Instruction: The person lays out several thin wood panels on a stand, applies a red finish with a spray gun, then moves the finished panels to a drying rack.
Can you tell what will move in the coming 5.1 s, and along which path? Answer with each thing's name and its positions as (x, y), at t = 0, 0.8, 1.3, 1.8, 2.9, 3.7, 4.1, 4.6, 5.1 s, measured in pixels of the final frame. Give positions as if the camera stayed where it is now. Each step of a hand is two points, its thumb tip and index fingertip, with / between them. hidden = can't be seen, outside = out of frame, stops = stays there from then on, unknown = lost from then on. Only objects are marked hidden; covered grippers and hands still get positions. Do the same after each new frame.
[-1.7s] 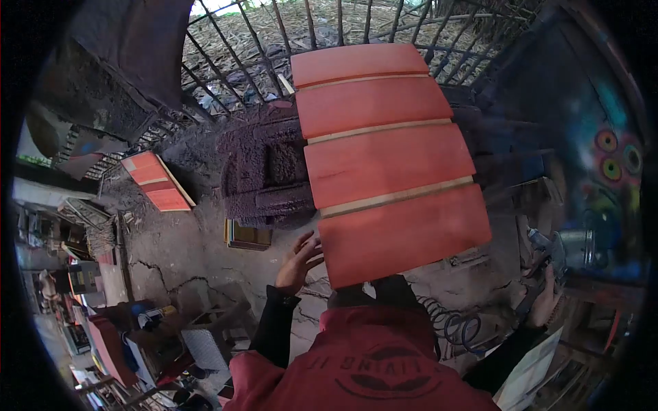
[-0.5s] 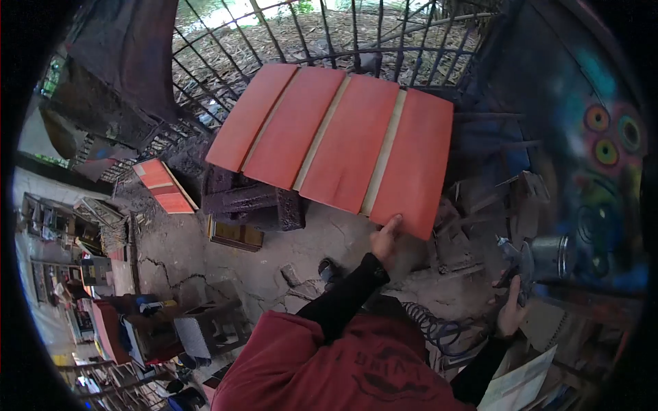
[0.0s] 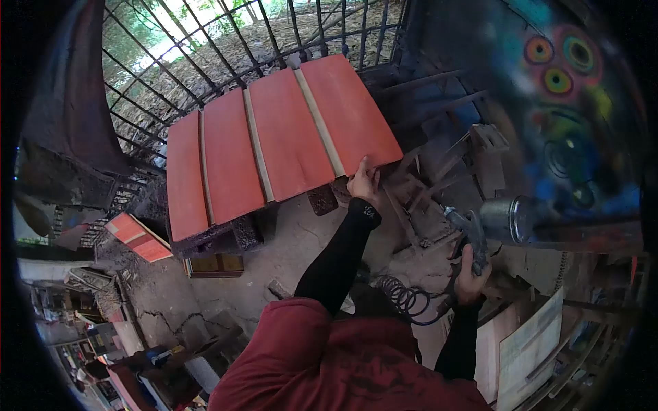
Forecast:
metal spray gun with paint cup: (485, 226) (387, 267) (281, 299) (223, 301) (366, 319) (437, 270) (467, 244) (478, 259) (458, 281)
thin red wood panel: (350, 113) (344, 111) (344, 111) (344, 111) (345, 108) (301, 82) (260, 77) (232, 87) (232, 86)
thin red wood panel: (291, 132) (287, 132) (287, 132) (287, 132) (293, 125) (273, 114) (251, 118) (239, 120) (241, 116)
thin red wood panel: (230, 154) (229, 158) (229, 158) (229, 158) (237, 150) (239, 160) (241, 169) (250, 162) (255, 160)
thin red wood panel: (186, 175) (186, 180) (186, 180) (186, 180) (192, 174) (208, 204) (234, 226) (269, 220) (277, 215)
tan wooden support board: (257, 142) (255, 145) (255, 145) (255, 145) (263, 137) (257, 133) (245, 137) stops
blue coiled air hose: (406, 298) (333, 335) (268, 354) (233, 357) (319, 353) (338, 333) (381, 317) (397, 331) (383, 341)
left hand: (363, 158)/(361, 160) (274, 325)/(272, 327) (265, 341)/(267, 342) (256, 354)/(259, 356) (185, 204)/(188, 198) (218, 234)/(224, 237) (262, 247)/(266, 239) (316, 218)/(317, 215) (319, 227)/(323, 221)
right hand: (469, 246)/(463, 247) (360, 295)/(368, 280) (272, 320)/(274, 304) (222, 324)/(222, 308) (344, 340)/(351, 329) (386, 290)/(403, 279) (445, 270)/(443, 267) (456, 292)/(461, 280) (435, 305)/(433, 299)

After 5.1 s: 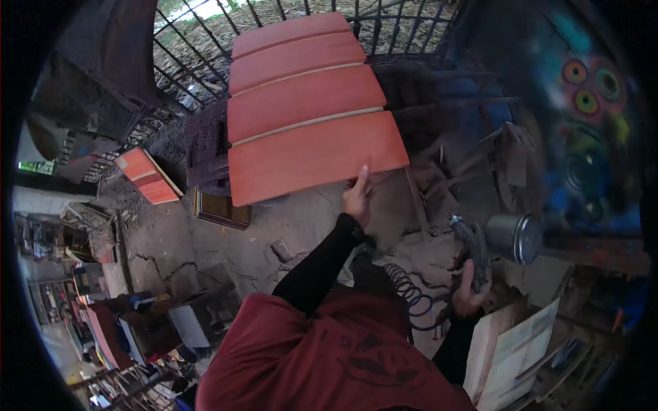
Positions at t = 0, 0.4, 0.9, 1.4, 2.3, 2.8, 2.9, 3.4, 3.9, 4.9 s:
metal spray gun with paint cup: (491, 239) (443, 258) (353, 280) (277, 295) (190, 167) (278, 121) (304, 116) (434, 110) (461, 68) (265, 52)
blue coiled air hose: (411, 294) (372, 308) (308, 328) (259, 343) (279, 297) (323, 280) (330, 280) (383, 266) (393, 215) (285, 192)
left hand: (364, 170)/(364, 168) (301, 264)/(292, 259) (268, 298)/(261, 295) (257, 298)/(254, 296) (317, 292)/(335, 289) (334, 276)/(348, 278) (337, 280)/(349, 278) (362, 274)/(369, 267) (362, 267)/(373, 258) (307, 253)/(321, 248)
right hand: (468, 260)/(466, 256) (419, 278)/(421, 268) (332, 303)/(338, 291) (262, 316)/(266, 293) (191, 202)/(198, 195) (267, 160)/(274, 161) (290, 153)/(296, 162) (417, 133)/(412, 145) (445, 83)/(439, 96) (256, 77)/(259, 81)

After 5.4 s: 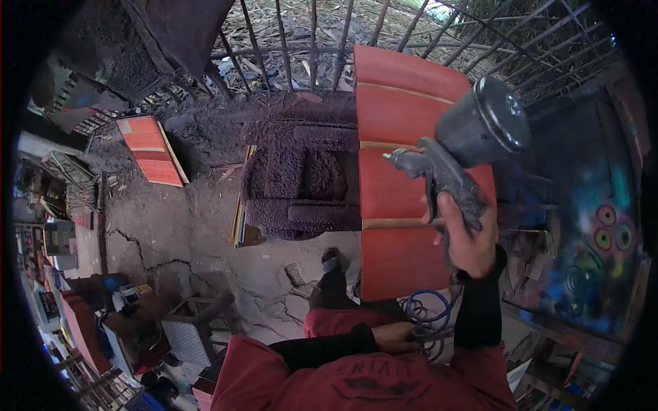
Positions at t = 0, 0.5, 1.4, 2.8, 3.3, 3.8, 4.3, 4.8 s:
metal spray gun with paint cup: (458, 149) (456, 85) (549, 136) (574, 280) (580, 282) (582, 281) (576, 286) (563, 298)
blue coiled air hose: (428, 308) (448, 271) (505, 269) (517, 348) (527, 337) (512, 333) (537, 329) (537, 321)
left hand: (420, 343)/(431, 333) (436, 342)/(451, 333) (468, 331)/(474, 327) (563, 306)/(571, 299) (556, 314)/(568, 305) (571, 309)/(586, 298) (554, 306)/(565, 299) (550, 287)/(552, 285)
right hand: (445, 192)/(434, 180) (446, 109)/(439, 117) (539, 144)/(530, 149) (547, 301)/(550, 292) (565, 293)/(567, 286) (558, 301)/(564, 292) (553, 298)/(567, 285) (547, 303)/(560, 293)

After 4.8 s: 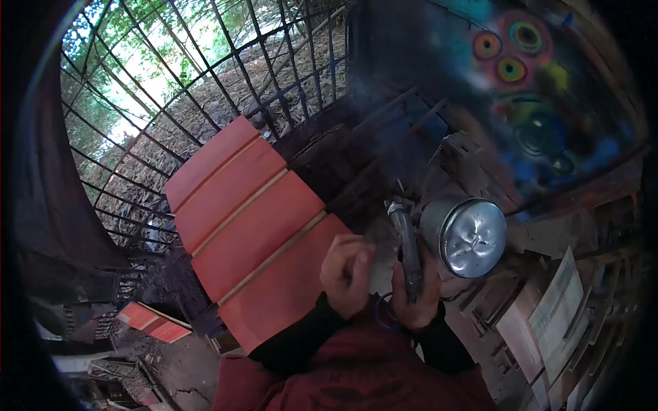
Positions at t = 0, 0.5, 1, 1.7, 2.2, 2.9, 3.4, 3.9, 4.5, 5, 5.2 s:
metal spray gun with paint cup: (437, 238) (431, 254) (408, 265) (427, 263) (447, 244) (442, 217) (388, 225) (300, 166) (237, 59) (201, 96) (188, 119)
blue coiled air hose: (385, 311) (385, 317) hidden hidden (403, 325) (396, 337) (337, 356) (305, 357) (292, 173) (253, 191) (242, 203)
left hand: (372, 256)/(374, 250) (384, 213)/(402, 229) (391, 264)/(386, 237) (385, 224)/(399, 245) (384, 247)/(412, 255) (418, 311)/(422, 298) (359, 320)/(365, 306) (318, 296)/(339, 284) (356, 297)/(383, 292) (311, 286)/(346, 279) (301, 292)/(336, 285)
right hand: (396, 273)/(418, 240) (396, 284)/(411, 254) (376, 296)/(383, 268) (396, 291)/(407, 265) (412, 277)/(426, 248) (420, 256)/(424, 230) (372, 271)/(373, 260) (322, 233)/(317, 211) (231, 66)/(241, 72) (196, 100)/(205, 106) (183, 114)/(192, 116)

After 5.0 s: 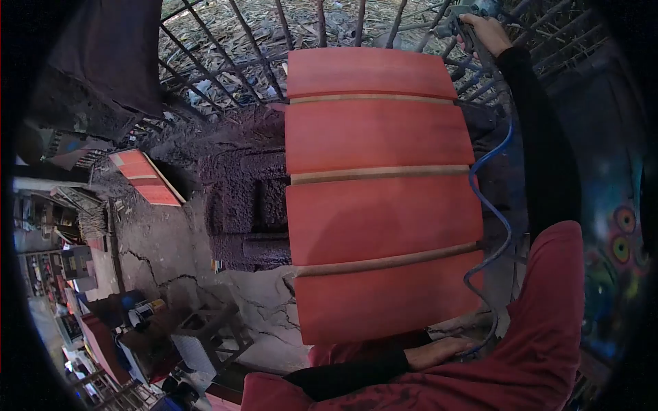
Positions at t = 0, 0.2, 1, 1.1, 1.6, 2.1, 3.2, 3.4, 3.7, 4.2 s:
metal spray gun with paint cup: (468, 16) (422, 16) (339, 32) (337, 33) (388, 19) (509, 28) (610, 275) (613, 251) (613, 119) (511, 48)
blue coiled air hose: (497, 214) (475, 214) (388, 217) (392, 219) (457, 223) (516, 233) (503, 391) (517, 378) (547, 306) (505, 239)
left hand: (472, 343)/(485, 342) (460, 343)/(476, 342) (436, 348)/(455, 352) (437, 349)/(456, 352) (454, 348)/(470, 353) (469, 344)/(484, 353) (598, 308)/(606, 303) (578, 295)/(587, 275) (492, 343)/(495, 342) (462, 365)/(472, 356)
right hand: (461, 14)/(457, 27) (427, 6)/(429, 18) outside/(298, 14) outside/(296, 15) (395, 0)/(401, 15) (501, 32)/(500, 46) (578, 309)/(585, 293) (599, 279)/(597, 268) (608, 127)/(594, 130) (502, 51)/(501, 67)

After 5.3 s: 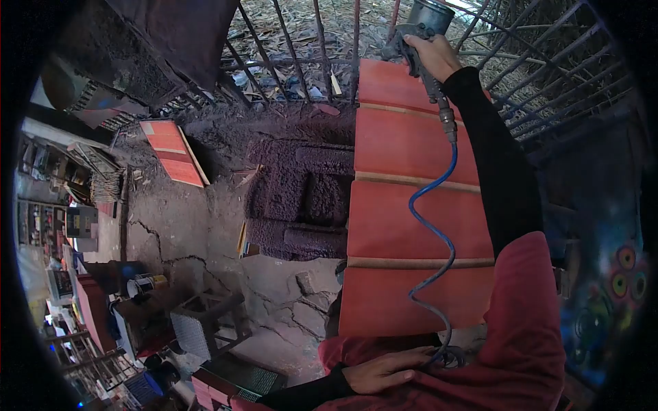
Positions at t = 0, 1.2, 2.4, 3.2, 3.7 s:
metal spray gun with paint cup: (416, 36) (552, 93) (415, 39) (559, 101) (531, 92)
blue coiled air hose: (436, 232) (524, 256) (451, 254) (514, 262) (499, 262)
left hand: (413, 376)/(432, 360) (434, 385)/(454, 362) (414, 398)/(436, 369) unknown
right hand: (407, 37)/(408, 56) (546, 98)/(547, 109) (409, 44)/(413, 63) (552, 105)/(554, 113) (526, 98)/(523, 110)

